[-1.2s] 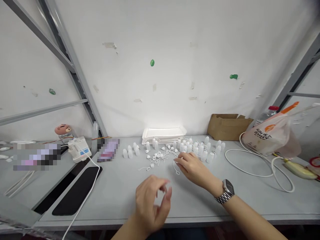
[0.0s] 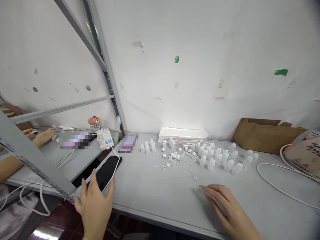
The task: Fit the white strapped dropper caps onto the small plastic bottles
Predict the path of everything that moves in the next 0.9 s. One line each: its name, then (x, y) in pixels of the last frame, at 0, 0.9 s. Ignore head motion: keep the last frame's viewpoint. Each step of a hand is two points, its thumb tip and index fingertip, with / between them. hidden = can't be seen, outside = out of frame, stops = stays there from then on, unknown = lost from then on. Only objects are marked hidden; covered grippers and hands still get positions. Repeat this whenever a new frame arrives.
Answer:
left hand: (113, 177)/(95, 169) (108, 180)/(87, 174)
right hand: (210, 199)/(201, 188) (209, 202)/(206, 182)

